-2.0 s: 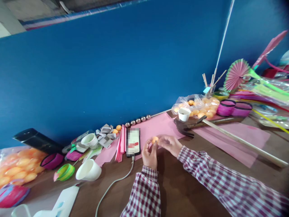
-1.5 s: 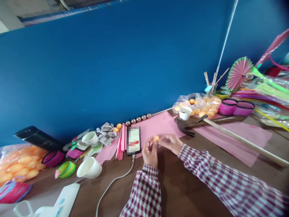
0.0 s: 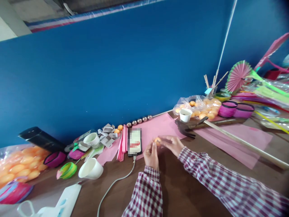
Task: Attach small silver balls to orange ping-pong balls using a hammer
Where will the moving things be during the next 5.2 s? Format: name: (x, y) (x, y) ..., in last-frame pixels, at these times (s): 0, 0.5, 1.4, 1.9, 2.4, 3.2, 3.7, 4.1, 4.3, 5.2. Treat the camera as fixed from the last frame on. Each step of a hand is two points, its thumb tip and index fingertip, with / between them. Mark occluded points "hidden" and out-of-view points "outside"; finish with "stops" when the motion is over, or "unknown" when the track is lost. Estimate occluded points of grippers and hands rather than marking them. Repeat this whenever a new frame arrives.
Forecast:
right hand: (160, 142)/(158, 137) (160, 144)/(158, 140) (165, 140)/(164, 141) (168, 139)/(167, 139) (166, 136)/(165, 137) (161, 141)/(161, 142) (160, 142)/(160, 143) stops

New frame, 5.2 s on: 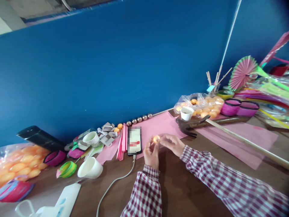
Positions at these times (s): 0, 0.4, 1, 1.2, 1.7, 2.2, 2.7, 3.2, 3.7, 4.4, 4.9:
left hand: (158, 143)/(153, 136) (158, 143)/(153, 136) (158, 143)/(154, 136) (158, 143)/(153, 137) (158, 143)/(153, 138) (158, 144)/(153, 138) (158, 144)/(153, 138) (156, 143)/(153, 137) (157, 142)/(155, 138) (156, 143)/(155, 137) (150, 141)/(148, 139)
right hand: (161, 142)/(159, 143) (161, 142)/(159, 144) (161, 142)/(160, 144) (160, 143)/(160, 145) (161, 143)/(161, 145) (161, 143)/(161, 144) (162, 143)/(161, 145) (161, 143)/(159, 136) (160, 146)/(158, 139) (159, 146)/(159, 140) (167, 136)/(164, 136)

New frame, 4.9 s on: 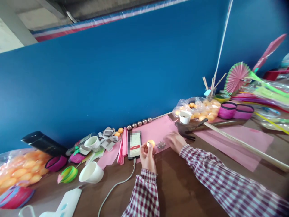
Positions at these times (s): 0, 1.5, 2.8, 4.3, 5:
orange ping-pong ball: (151, 145) (154, 145) (156, 144) stops
left hand: (150, 145)/(148, 143) (153, 144)/(151, 140) (155, 146)/(153, 140) (156, 147)/(154, 140) (158, 147)/(155, 142)
right hand: (167, 140)/(164, 140) (162, 143)/(162, 145) (159, 146)/(160, 148) (160, 147)/(159, 142) (160, 146)/(158, 142)

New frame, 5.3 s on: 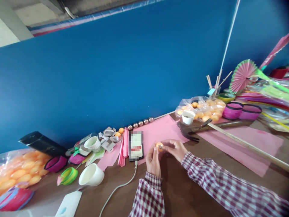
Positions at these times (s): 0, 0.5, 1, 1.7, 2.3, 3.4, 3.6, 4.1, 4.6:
orange ping-pong ball: (159, 146) (159, 147) (151, 147) (150, 150) (152, 151) (152, 150) stops
left hand: (157, 148)/(156, 142) (158, 149)/(156, 142) (148, 146)/(149, 143) (143, 148)/(151, 145) (143, 148)/(153, 147) (145, 148)/(153, 145) (144, 148)/(153, 145) stops
right hand: (162, 147)/(161, 144) (161, 150)/(161, 146) (168, 140)/(166, 140) (167, 155)/(167, 150) (165, 142)/(165, 144) (165, 144)/(163, 140) (163, 149)/(161, 142) (158, 149)/(158, 147) (170, 146)/(171, 147)

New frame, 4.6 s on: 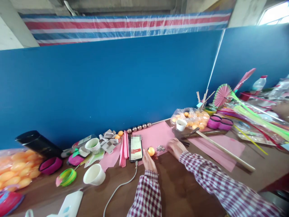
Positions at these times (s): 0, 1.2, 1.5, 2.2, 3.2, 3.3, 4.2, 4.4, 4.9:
orange ping-pong ball: (151, 151) (153, 151) (154, 150) (157, 148) (159, 147) stops
left hand: (145, 150)/(152, 147) (148, 149)/(152, 145) (150, 149)/(149, 143) (159, 150)/(155, 144) (160, 151)/(155, 143) stops
right hand: (167, 149)/(168, 149) (163, 150)/(164, 152) (165, 147)/(163, 148) (164, 145)/(163, 146) (163, 147)/(163, 149) stops

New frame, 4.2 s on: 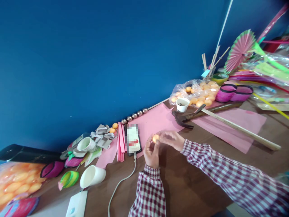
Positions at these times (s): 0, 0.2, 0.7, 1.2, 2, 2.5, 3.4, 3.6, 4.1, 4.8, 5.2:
left hand: (158, 142)/(152, 134) (158, 142)/(152, 133) (158, 143)/(152, 134) (159, 143)/(153, 134) (159, 143)/(154, 134) (160, 144)/(155, 135) (150, 140)/(150, 135) (149, 141)/(150, 135) (149, 141)/(149, 135) (155, 141)/(152, 136) (152, 141)/(148, 135)
right hand: (161, 140)/(160, 141) (161, 140)/(160, 141) (161, 140)/(161, 142) (161, 140)/(162, 142) (161, 141)/(158, 136) (161, 141)/(158, 137) (164, 132)/(163, 132) (163, 132)/(163, 133) (164, 132)/(165, 133) (165, 130)/(164, 131) (160, 139)/(162, 139)

